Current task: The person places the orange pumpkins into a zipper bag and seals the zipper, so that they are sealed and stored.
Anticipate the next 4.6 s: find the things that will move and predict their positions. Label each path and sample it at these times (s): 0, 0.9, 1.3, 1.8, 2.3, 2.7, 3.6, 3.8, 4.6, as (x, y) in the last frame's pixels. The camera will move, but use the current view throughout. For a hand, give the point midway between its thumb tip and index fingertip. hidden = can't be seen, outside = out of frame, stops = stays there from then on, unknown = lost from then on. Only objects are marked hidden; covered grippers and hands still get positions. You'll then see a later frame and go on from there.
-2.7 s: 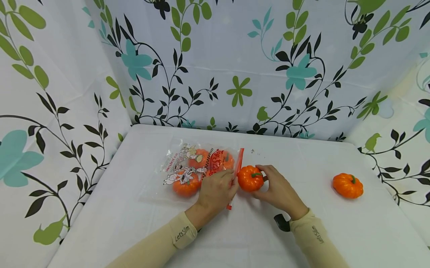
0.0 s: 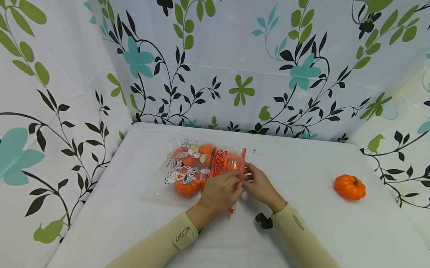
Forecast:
small orange pumpkin: (350, 187) (350, 187) (350, 187) (350, 187) (350, 187) (350, 187) (352, 186) (351, 186) (331, 173)
right hand: (236, 171) (244, 167) (268, 160) (305, 159) (338, 168) (344, 176) (347, 187) (347, 187) (325, 172)

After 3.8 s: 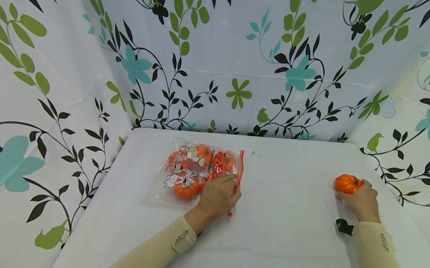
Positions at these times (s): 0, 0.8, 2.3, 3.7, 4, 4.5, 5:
small orange pumpkin: (349, 185) (327, 172) (260, 181) (232, 184) (227, 184) hidden hidden
right hand: (347, 187) (323, 172) (256, 181) (235, 184) (232, 186) stops

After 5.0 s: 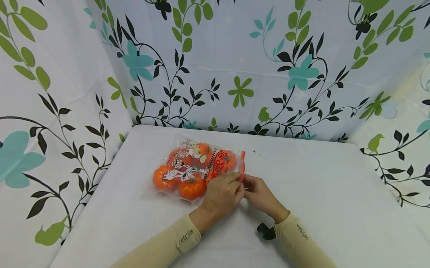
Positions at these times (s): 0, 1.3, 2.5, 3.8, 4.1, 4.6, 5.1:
left hand: (238, 184) (240, 185) (232, 208) (233, 213) (233, 213) (234, 214) (234, 218)
right hand: (232, 183) (248, 191) (239, 215) (236, 217) (236, 214) (237, 209) (237, 206)

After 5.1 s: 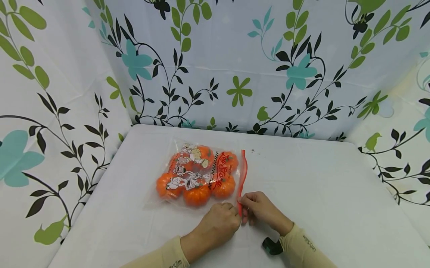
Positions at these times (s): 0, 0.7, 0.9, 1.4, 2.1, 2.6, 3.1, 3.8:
right hand: (236, 205) (236, 199) (236, 197) (235, 188) (235, 176) (236, 169) (238, 160) unknown

